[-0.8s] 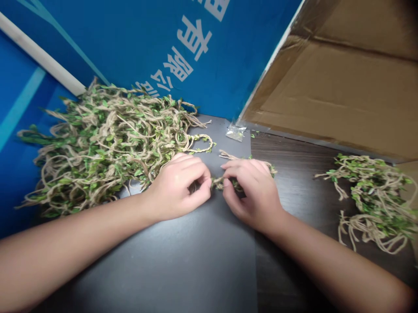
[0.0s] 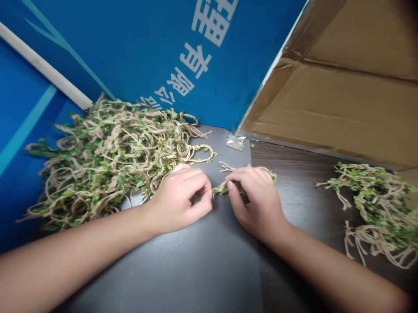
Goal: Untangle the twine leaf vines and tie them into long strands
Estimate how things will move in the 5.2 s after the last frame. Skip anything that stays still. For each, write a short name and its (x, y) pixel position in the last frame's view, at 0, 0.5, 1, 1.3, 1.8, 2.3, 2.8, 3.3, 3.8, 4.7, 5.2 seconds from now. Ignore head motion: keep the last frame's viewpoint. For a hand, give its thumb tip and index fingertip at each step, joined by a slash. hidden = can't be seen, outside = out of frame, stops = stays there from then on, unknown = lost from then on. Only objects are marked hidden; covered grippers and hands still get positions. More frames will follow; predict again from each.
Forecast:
twine leaf vine: (222, 188) (219, 193) (222, 189) (224, 196) (218, 200) (218, 207) (240, 201) (211, 193) (219, 188) (225, 182) (220, 183)
left hand: (208, 192)/(206, 199) (208, 192)/(206, 199) (206, 190)/(204, 197) (206, 188)/(204, 195) (204, 183)/(201, 191) (200, 180)/(200, 188) (201, 184)/(202, 190) (201, 190)/(202, 192) (188, 178)/(190, 181) (202, 184)/(210, 183) (189, 174)/(171, 188)
right hand: (232, 185)/(227, 182) (218, 198)/(225, 198) (232, 191)/(221, 182) (237, 195)/(229, 200) (227, 211)/(228, 213) (228, 265)/(236, 248) (258, 190)/(249, 196) (222, 196)/(212, 179) (235, 185)/(238, 164) (234, 182)/(221, 183) (235, 185)/(222, 186)

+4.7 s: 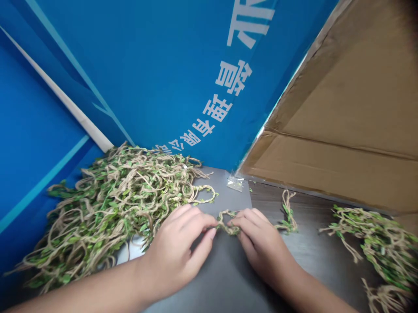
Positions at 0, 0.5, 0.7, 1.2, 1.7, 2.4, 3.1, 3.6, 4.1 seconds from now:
twine leaf vine: (230, 228) (226, 230) (231, 227) (224, 229) (229, 236) (230, 236) (229, 247) (228, 256) (227, 257)
left hand: (209, 231)/(217, 229) (200, 223)/(182, 236) (195, 222)/(158, 232) (178, 192)/(167, 191) (225, 243)/(225, 242) (225, 242)/(227, 239) (222, 240)/(223, 244) (223, 246)/(225, 242) (219, 248)/(220, 253)
right hand: (238, 227)/(226, 228) (240, 230)/(227, 231) (245, 229)/(236, 233) (234, 236)/(229, 236) (234, 242)/(229, 243) (238, 240)/(233, 244) (231, 242)/(228, 241) (232, 249)/(232, 254) (233, 250)/(233, 257)

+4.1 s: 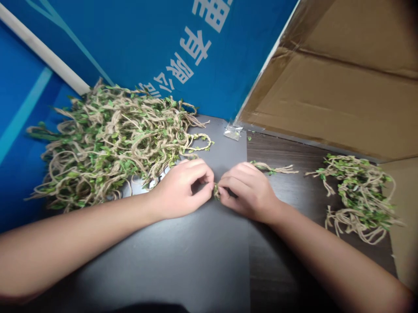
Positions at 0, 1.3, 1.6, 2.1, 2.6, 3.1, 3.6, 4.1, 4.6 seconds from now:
right hand: (221, 185)/(221, 189) (218, 189)/(222, 193) (221, 186)/(222, 189) (218, 188)/(219, 190) (223, 184)/(222, 188) (217, 187)/(216, 182) (221, 183)/(223, 184) (219, 185)/(217, 183) (224, 179)/(225, 182)

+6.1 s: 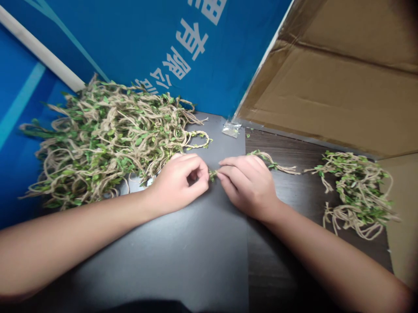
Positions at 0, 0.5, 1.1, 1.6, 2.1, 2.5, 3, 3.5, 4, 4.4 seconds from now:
twine leaf vine: (214, 176) (214, 175) (214, 172) (222, 170) (220, 177) (217, 196) (207, 208) (260, 184) (225, 180) (215, 173)
left hand: (204, 177)/(204, 182) (204, 177)/(204, 182) (204, 176)/(204, 180) (201, 175)/(201, 180) (201, 175)/(201, 180) (200, 173)/(200, 178) (200, 174)/(201, 177) (200, 173)/(200, 178) (201, 175)/(202, 179) (203, 171)/(201, 173)
right hand: (222, 175)/(220, 174) (222, 174)/(222, 169) (223, 172)/(223, 171) (234, 167)/(235, 169) (233, 171)/(225, 178) (233, 197)/(230, 208) (212, 296)/(216, 238) (249, 200)/(235, 189) (246, 154)/(245, 155) (220, 179)/(216, 181)

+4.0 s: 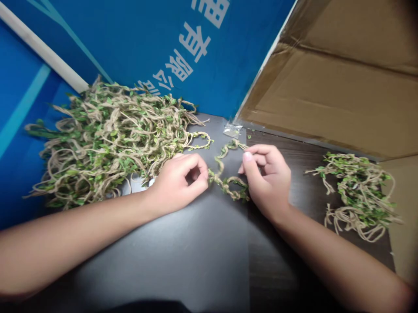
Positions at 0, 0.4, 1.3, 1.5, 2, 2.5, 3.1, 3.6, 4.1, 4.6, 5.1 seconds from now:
twine leaf vine: (227, 181) (216, 173) (221, 170) (224, 168) (221, 183) (218, 169) (215, 173) (218, 174) (216, 173) (214, 175) (214, 178)
left hand: (203, 176)/(204, 180) (204, 171)/(202, 174) (209, 175)/(208, 174) (206, 173)/(204, 175) (213, 184)/(209, 185) (206, 164)/(201, 169) (219, 214)/(222, 209) (214, 187)/(214, 184) (211, 183)/(211, 186) (209, 181)/(208, 185) (209, 182)/(207, 187)
right hand: (247, 155)/(246, 156) (221, 180)/(217, 182) (226, 175)/(222, 178) (234, 162)/(233, 164) (228, 193)/(215, 159) (219, 178)/(216, 176) (222, 178)/(223, 192) (219, 186)/(221, 199) (217, 187)/(219, 193) (218, 185)/(217, 185) (218, 184)/(218, 186)

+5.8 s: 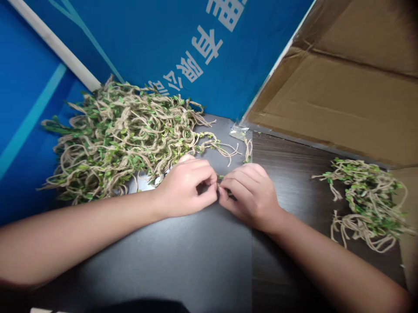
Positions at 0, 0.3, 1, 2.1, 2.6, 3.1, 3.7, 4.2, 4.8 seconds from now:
twine leaf vine: (219, 181) (218, 184) (218, 189) (216, 186) (221, 183) (218, 181) stops
right hand: (222, 187)/(223, 190) (222, 191)/(222, 193) (222, 194)/(220, 196) (219, 189)/(220, 191) (224, 185)/(224, 188) (222, 186)/(220, 185) (224, 185)/(221, 178) (226, 183)/(226, 184) (229, 179)/(219, 177)

